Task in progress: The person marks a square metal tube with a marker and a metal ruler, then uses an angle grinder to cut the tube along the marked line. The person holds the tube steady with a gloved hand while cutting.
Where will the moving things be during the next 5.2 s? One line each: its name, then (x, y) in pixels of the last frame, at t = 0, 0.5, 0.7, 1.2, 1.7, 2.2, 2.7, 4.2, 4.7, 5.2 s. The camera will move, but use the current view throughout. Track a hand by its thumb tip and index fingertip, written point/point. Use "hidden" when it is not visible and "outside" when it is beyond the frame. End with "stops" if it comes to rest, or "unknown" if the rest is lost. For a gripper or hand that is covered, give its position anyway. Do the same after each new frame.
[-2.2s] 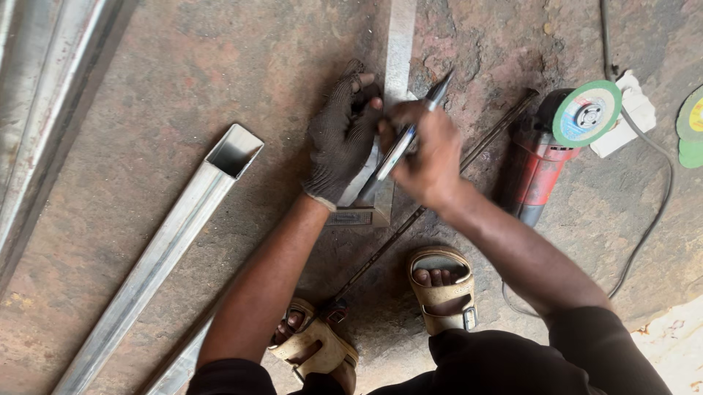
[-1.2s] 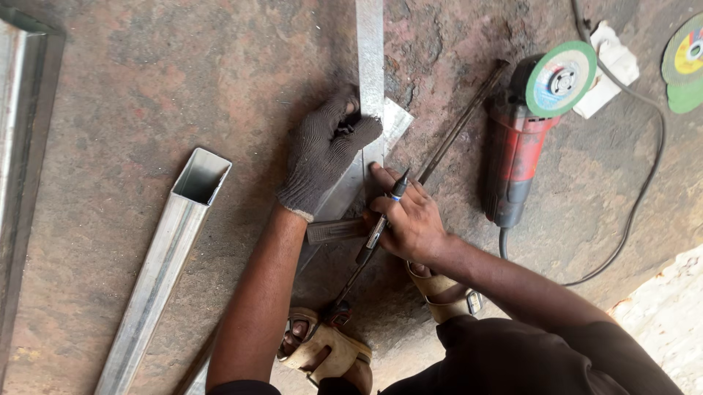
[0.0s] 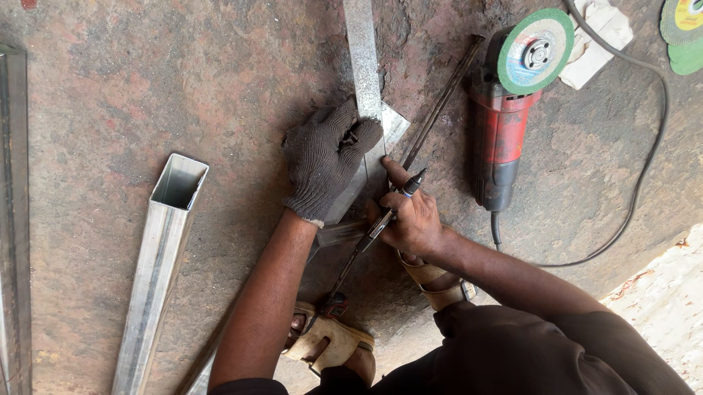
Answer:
black marker pen: (390, 212) (384, 213) (378, 217) (383, 218) (384, 217) (378, 215) (378, 212) (390, 215) (389, 219) (376, 214)
left hand: (378, 123)/(365, 109) (373, 123)/(362, 107) (371, 122)/(358, 112) (372, 122)/(359, 112) (374, 125)/(356, 121) (376, 127)/(363, 109) (376, 122)/(363, 100) (382, 109)/(373, 94) (383, 118)/(367, 92) (375, 110)/(367, 90)
right hand: (371, 203)/(390, 194) (378, 214)/(380, 199) (367, 217)/(375, 203) (369, 218)/(378, 202) (374, 218)/(380, 202) (376, 216)/(377, 200) (375, 217)/(377, 200) (382, 222)/(384, 201) (376, 219)/(382, 204) (379, 218)/(376, 196)

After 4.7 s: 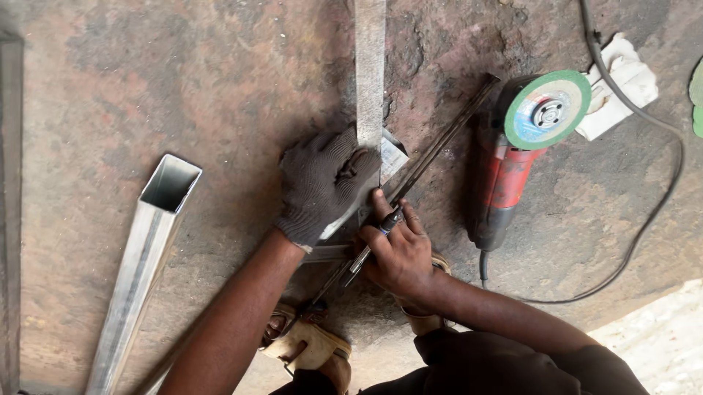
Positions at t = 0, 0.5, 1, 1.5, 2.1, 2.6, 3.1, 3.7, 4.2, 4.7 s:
black marker pen: (371, 247) (360, 238) (364, 235) (363, 233) (360, 234) (360, 234) (384, 238) (359, 244) stops
metal try square ruler: (369, 129) (364, 128) (364, 127) (361, 127) (358, 125) (354, 123) (350, 127) stops
left hand: (373, 157)/(361, 127) (364, 151)/(360, 126) (367, 150)/(360, 135) (365, 149)/(360, 133) (365, 152)/(356, 134) (364, 148)/(351, 145) (359, 147)/(349, 138) (357, 149)/(347, 129) stops
right hand: (359, 244)/(366, 232) (364, 241)/(362, 221) (356, 234)/(368, 218) (359, 236)/(364, 215) (361, 235)/(361, 216) (362, 236)/(360, 219) (360, 225)/(382, 211) (350, 247)/(357, 221) (353, 245)/(353, 226) (358, 245)/(355, 225)

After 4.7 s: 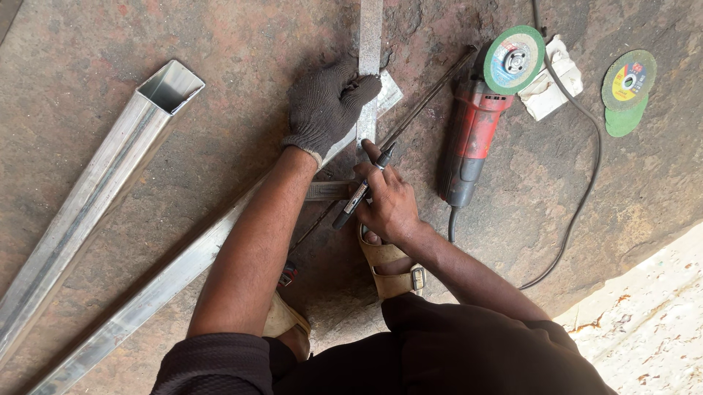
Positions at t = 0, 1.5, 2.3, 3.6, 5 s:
left hand: (379, 83)/(365, 73) (388, 70)/(376, 59) (383, 68)/(372, 55) (378, 74)/(366, 63) (383, 70)/(369, 57)

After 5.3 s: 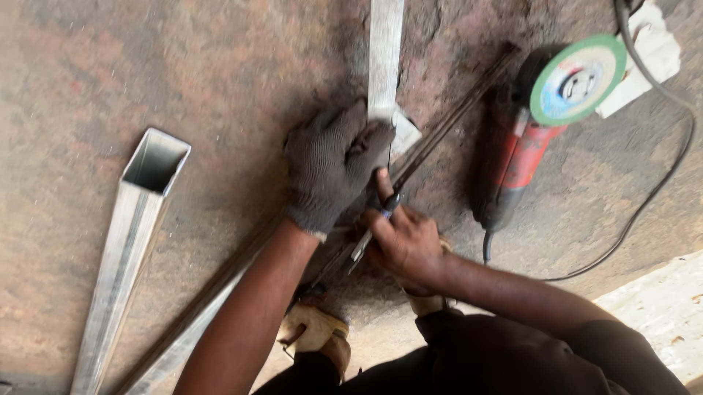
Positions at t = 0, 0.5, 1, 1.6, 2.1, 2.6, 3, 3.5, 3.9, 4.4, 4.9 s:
black marker pen: (370, 234) (358, 219) (358, 219) (360, 219) (359, 214) (376, 204) (385, 178) (376, 215) (422, 206) (482, 178) (454, 146)
left hand: (388, 133)/(374, 111) (388, 132)/(377, 115) (392, 130)/(379, 109) (389, 130)/(376, 114) (389, 124)/(374, 109) (392, 126)/(381, 104) (380, 123)/(376, 101) (381, 118)/(373, 97) (377, 119)/(367, 94) (373, 116)/(361, 93) (372, 118)/(358, 101)
right hand: (375, 228)/(371, 215) (368, 223)/(357, 205) (367, 219)/(358, 204) (365, 217)/(358, 204) (366, 218)/(357, 198) (385, 217)/(380, 187) (376, 188)/(384, 154) (364, 222)/(372, 195) (405, 189)/(423, 173) (456, 165)/(449, 140) (424, 140)/(424, 119)

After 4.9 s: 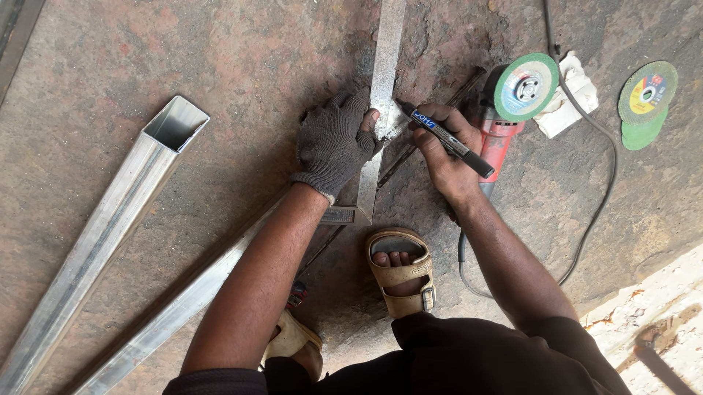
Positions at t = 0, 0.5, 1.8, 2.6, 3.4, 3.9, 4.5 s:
black marker pen: (445, 137) (447, 136) (441, 138) (454, 122) (445, 157) (444, 174) (445, 137)
right hand: (421, 132)/(420, 115) (421, 127)/(421, 113) (416, 130)/(414, 114) (424, 115)/(425, 107) (416, 150)/(413, 145) (417, 164)/(415, 160) (417, 129)/(419, 124)

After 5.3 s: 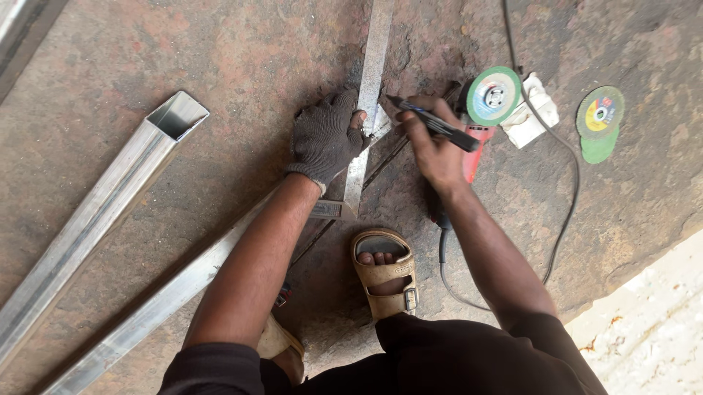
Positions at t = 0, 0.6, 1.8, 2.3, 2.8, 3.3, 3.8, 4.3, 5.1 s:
black marker pen: (434, 123) (422, 124) (434, 176) (458, 189) (435, 191) (553, 125) (573, 104) (545, 113) (432, 201)
metal try square ruler: (368, 103) (370, 105) (369, 102) (355, 88) (397, 125) (540, 107) (585, 73) (556, 73) (349, 205)
long square metal tube: (225, 247) (225, 247) (225, 247) (225, 247) (225, 247) (231, 225) (255, 222) (225, 229) (181, 240)
left hand: (363, 116)/(353, 101) (363, 116)/(353, 99) (363, 112)/(351, 97) (356, 108)/(362, 100) (389, 166)/(382, 144) (313, 177)/(290, 129) (321, 180)/(293, 141) (317, 173)/(288, 129) (286, 158)/(269, 129)
right hand: (408, 114)/(409, 106) (397, 117)/(398, 104) (406, 164)/(408, 158) (435, 168)/(438, 153) (408, 179)/(432, 159) (529, 108)/(558, 96) (552, 87)/(577, 84) (511, 99)/(546, 83) (407, 205)/(415, 179)

